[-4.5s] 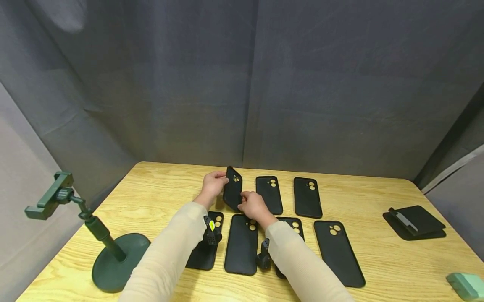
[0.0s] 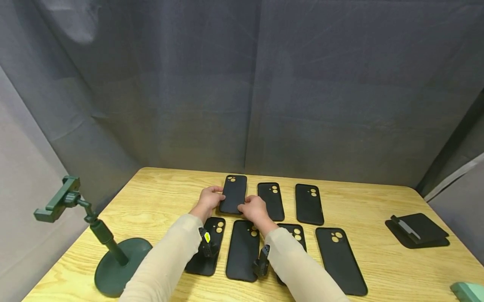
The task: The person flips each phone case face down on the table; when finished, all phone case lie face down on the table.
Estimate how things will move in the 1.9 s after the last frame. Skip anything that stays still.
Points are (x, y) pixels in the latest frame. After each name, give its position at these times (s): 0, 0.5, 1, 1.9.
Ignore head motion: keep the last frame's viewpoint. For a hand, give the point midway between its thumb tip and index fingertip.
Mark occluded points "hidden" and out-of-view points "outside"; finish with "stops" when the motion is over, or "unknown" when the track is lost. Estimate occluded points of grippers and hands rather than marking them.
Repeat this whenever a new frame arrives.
left hand: (232, 192) (231, 197) (230, 198) (247, 188)
right hand: (249, 201) (246, 205) (247, 204) (265, 191)

